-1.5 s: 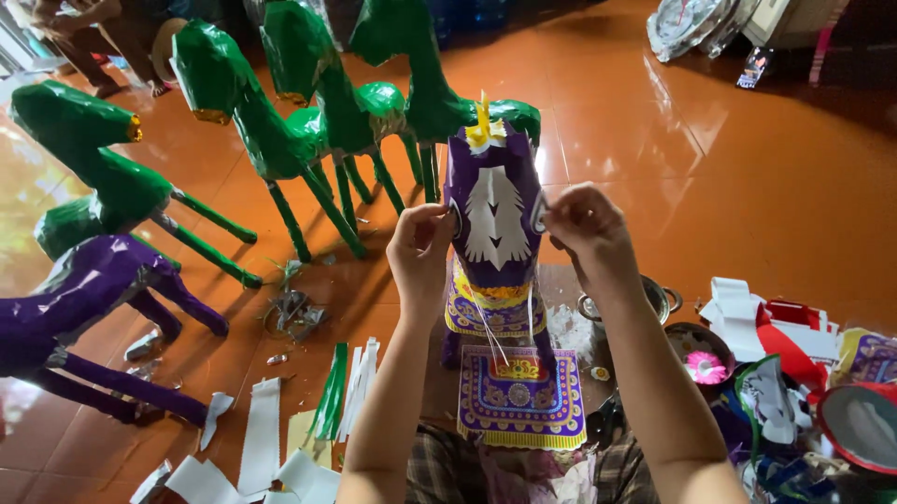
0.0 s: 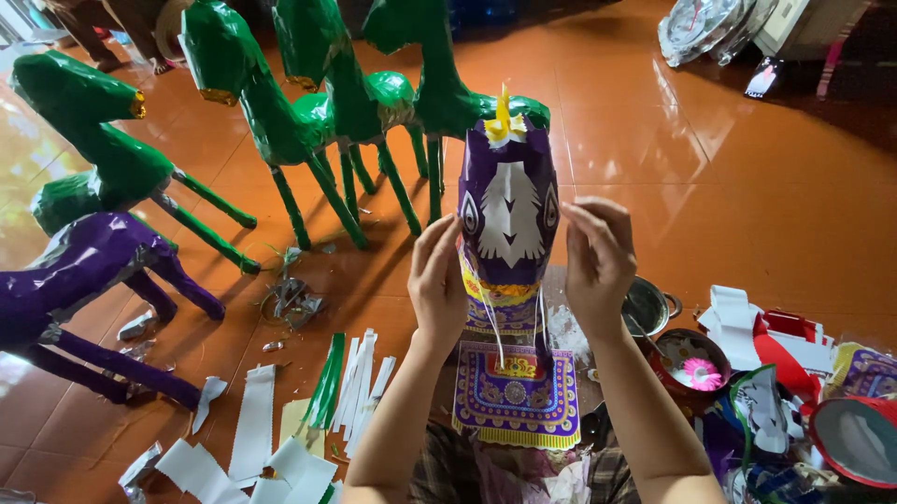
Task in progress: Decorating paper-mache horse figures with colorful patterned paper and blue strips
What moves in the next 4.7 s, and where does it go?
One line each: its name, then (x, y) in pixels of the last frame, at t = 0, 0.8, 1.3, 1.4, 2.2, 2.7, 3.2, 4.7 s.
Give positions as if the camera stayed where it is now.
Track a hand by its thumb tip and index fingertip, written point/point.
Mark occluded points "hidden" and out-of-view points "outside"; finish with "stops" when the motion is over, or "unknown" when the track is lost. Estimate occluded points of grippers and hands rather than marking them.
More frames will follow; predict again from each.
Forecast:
left hand: (454, 245)/(460, 217) (459, 233)/(468, 195) (440, 230)/(458, 191) (447, 227)/(466, 192) (462, 252)/(480, 230) (401, 329)/(406, 317) (393, 403)/(391, 399) (408, 400)/(408, 398)
right hand: (572, 218)/(563, 204) (561, 222)/(546, 208) (563, 207)/(562, 202) (551, 212)/(553, 207) (576, 235)/(566, 217) (601, 359)/(600, 350) (576, 396)/(569, 391) outside

